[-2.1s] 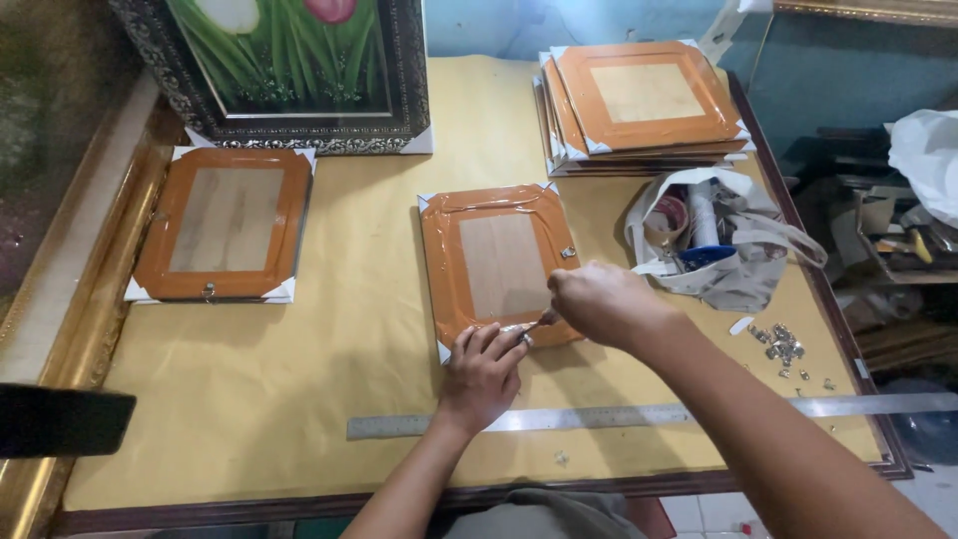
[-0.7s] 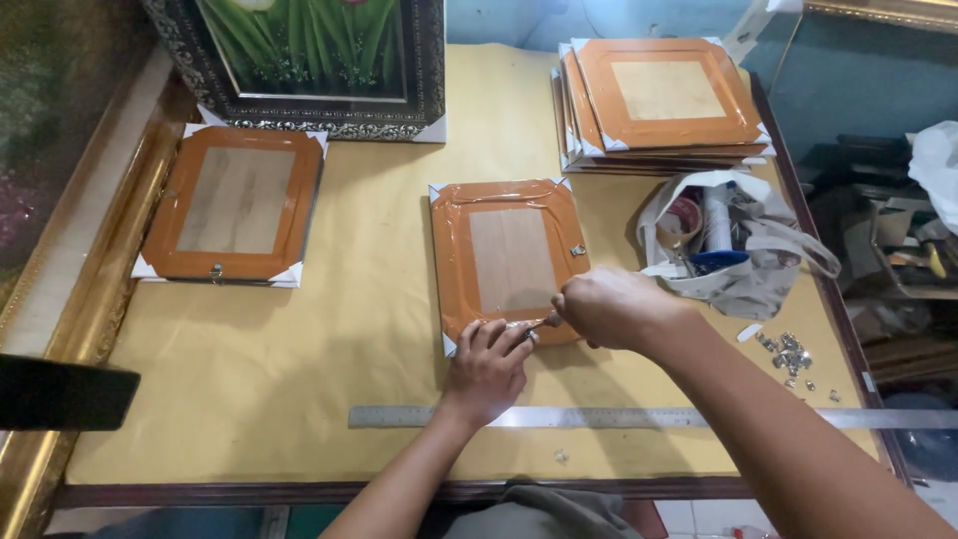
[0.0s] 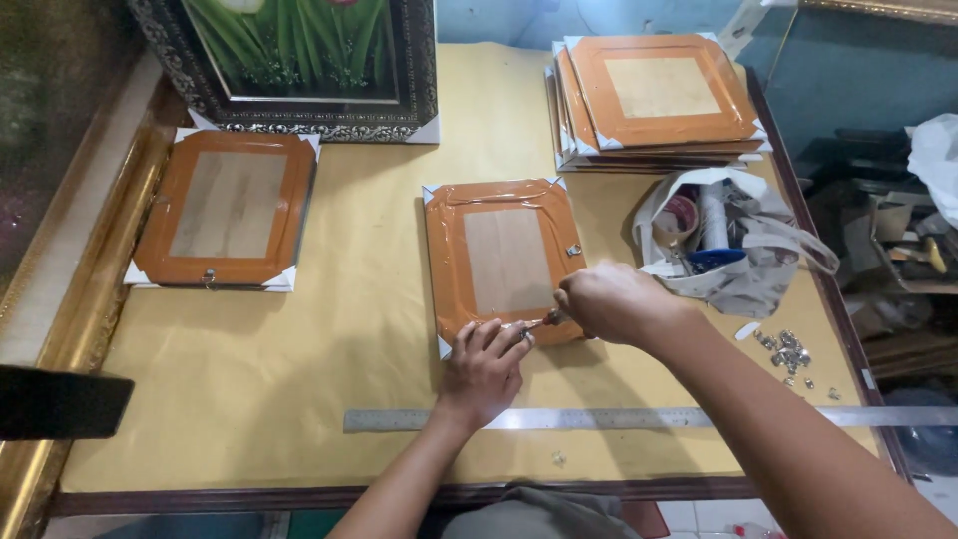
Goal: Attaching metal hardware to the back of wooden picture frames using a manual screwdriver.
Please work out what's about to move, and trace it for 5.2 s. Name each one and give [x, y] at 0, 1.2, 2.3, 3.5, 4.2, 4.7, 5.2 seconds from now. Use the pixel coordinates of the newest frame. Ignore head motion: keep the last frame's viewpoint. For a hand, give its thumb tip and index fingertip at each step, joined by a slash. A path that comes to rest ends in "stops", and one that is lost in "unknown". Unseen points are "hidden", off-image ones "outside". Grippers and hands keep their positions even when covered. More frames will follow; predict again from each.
right hand: [586, 331]/[574, 312] [556, 317]/[556, 329] [558, 313]/[571, 293] [552, 322]/[554, 326] [543, 301]/[568, 314] [581, 331]/[571, 331] [595, 330]/[563, 327]

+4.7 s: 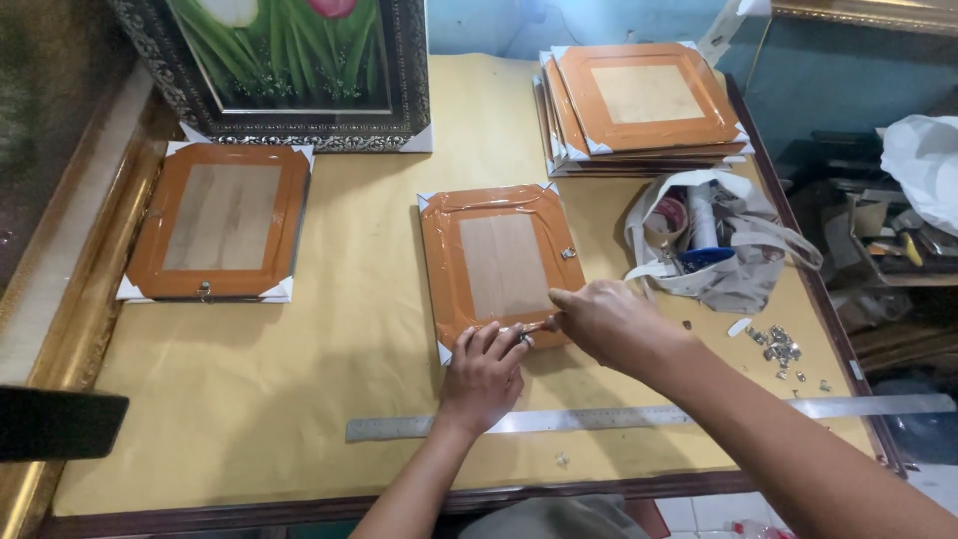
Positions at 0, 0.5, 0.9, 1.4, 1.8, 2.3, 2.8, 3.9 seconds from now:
right hand: [582, 329]/[572, 330] [596, 328]/[565, 325] [546, 297]/[568, 314] [575, 321]/[560, 320] [588, 338]/[545, 309] [560, 306]/[585, 325] [565, 311]/[565, 321] [544, 319]/[535, 308]

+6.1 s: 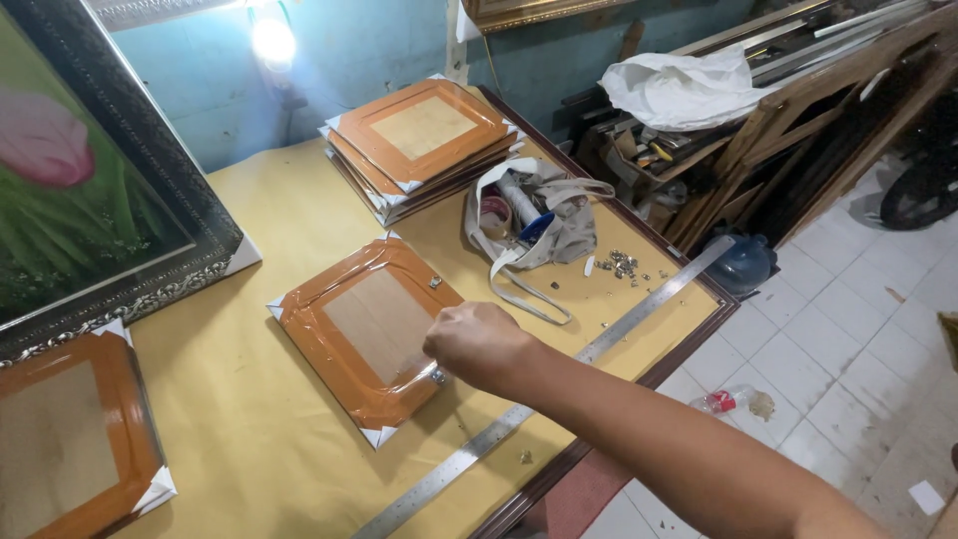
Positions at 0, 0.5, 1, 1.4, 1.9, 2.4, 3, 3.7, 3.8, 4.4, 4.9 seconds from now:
orange-taped picture frame with pale backing: [379, 326] [379, 326] [379, 326] [379, 326] [391, 325] [394, 326] [396, 326] [392, 329] [391, 329] [335, 377] [267, 382]
screwdriver with red collar: [439, 359] [441, 361] [444, 363] [447, 364] [451, 349] [452, 354] [461, 331] [500, 301] [495, 312] stops
right hand: [447, 357]/[451, 358] [440, 359]/[437, 335] [422, 353]/[447, 355] [469, 343]/[461, 372] [452, 344]/[443, 327] [450, 346]/[462, 332] [456, 302]/[478, 317] [516, 324]/[503, 298] [489, 332]/[482, 314] [435, 363]/[423, 348] [370, 381]/[362, 366]

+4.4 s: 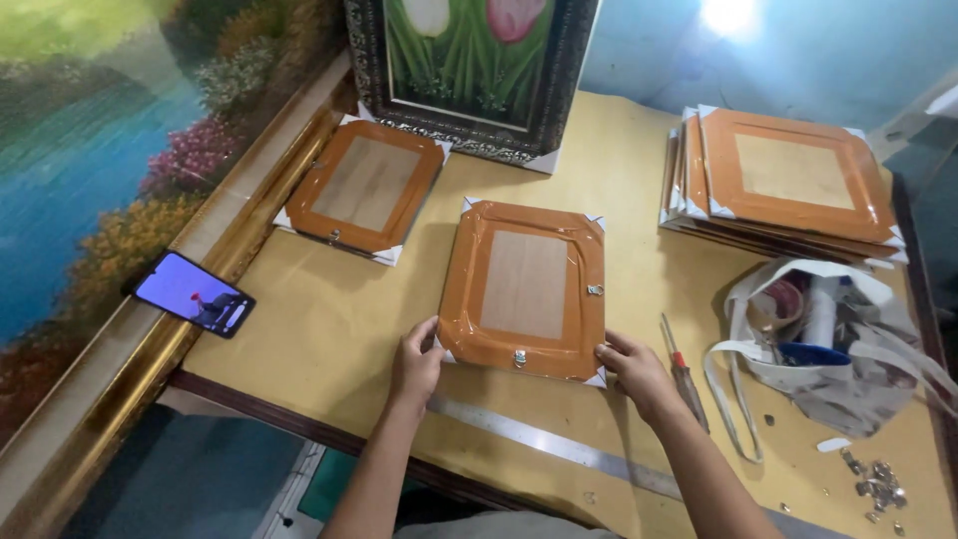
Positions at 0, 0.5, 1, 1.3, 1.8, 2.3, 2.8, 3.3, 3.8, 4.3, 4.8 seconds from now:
orange-taped picture frame with pale backing: [524, 286] [485, 247] [488, 221] stops
left hand: [442, 353]/[441, 317] [398, 298]/[400, 267] [431, 277]/[407, 238] [439, 288]/[419, 249] [439, 285]/[432, 250] [439, 291]/[435, 250] [517, 420]/[521, 367] [520, 438]/[523, 380] [459, 327]/[450, 299] [433, 307]/[418, 264] [437, 307]/[421, 263]
right hand: [596, 350]/[597, 332] [540, 313]/[545, 299] [540, 291]/[544, 279] [544, 281]/[538, 276] [544, 270]/[560, 261] [553, 303]/[560, 282] [570, 373]/[587, 348] [578, 388]/[598, 363] [552, 326]/[561, 316] [527, 302]/[555, 279] [541, 301]/[557, 286]

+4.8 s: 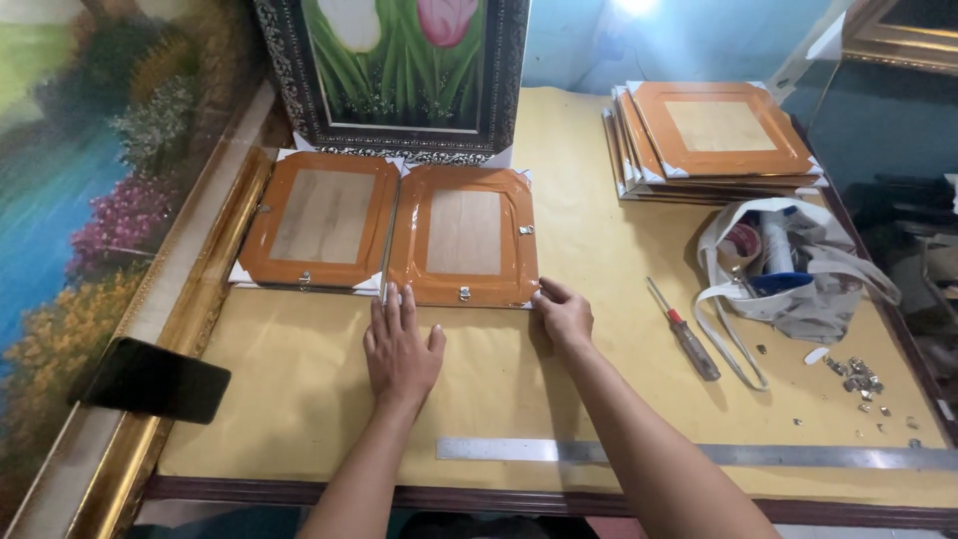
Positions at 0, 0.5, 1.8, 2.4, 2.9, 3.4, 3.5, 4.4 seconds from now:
orange-taped picture frame with yellowish backing: [716, 127] [716, 127] [716, 127] [716, 127] [723, 126] [737, 136] [743, 145] [604, 216]
left hand: [438, 331]/[408, 290] [443, 332]/[420, 291] [677, 338]/[650, 292] [738, 262]/[714, 243] [698, 180]/[659, 156] [686, 163]/[666, 162] [696, 163]/[674, 159] [568, 248]/[556, 258]
right hand: [533, 299]/[543, 281] [533, 304]/[544, 280] [814, 308]/[789, 289] [914, 226]/[893, 212] [818, 161]/[820, 151] [855, 160]/[855, 152] [869, 173]/[866, 164] [664, 349]/[669, 325]

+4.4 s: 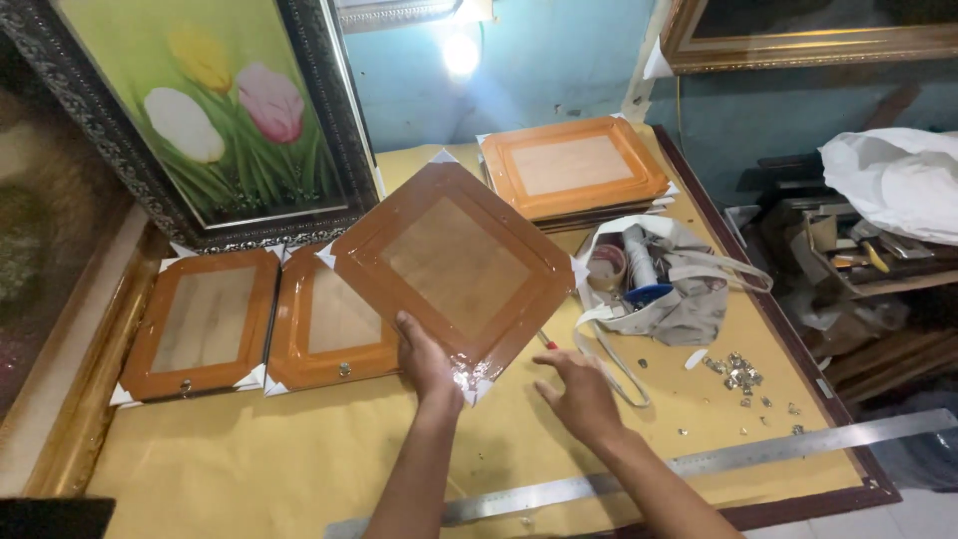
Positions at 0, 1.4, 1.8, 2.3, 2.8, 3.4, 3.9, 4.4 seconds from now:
orange-taped picture frame with yellowish backing: [454, 269] [510, 302] [510, 364] [513, 373] [519, 378] stops
left hand: [399, 315]/[411, 319] [421, 337]/[436, 356] [418, 378]/[436, 400] [452, 407]/[418, 395] [449, 417]/[422, 389] [456, 457]/[423, 411] [486, 534]/[476, 490] [493, 524]/[487, 490]
right hand: [534, 385]/[535, 360] [589, 339]/[579, 345] [603, 373]/[593, 362] [606, 377]/[604, 368] [603, 388]/[609, 388] [506, 480]/[503, 468] [538, 496]/[520, 485] [542, 494]/[523, 481]

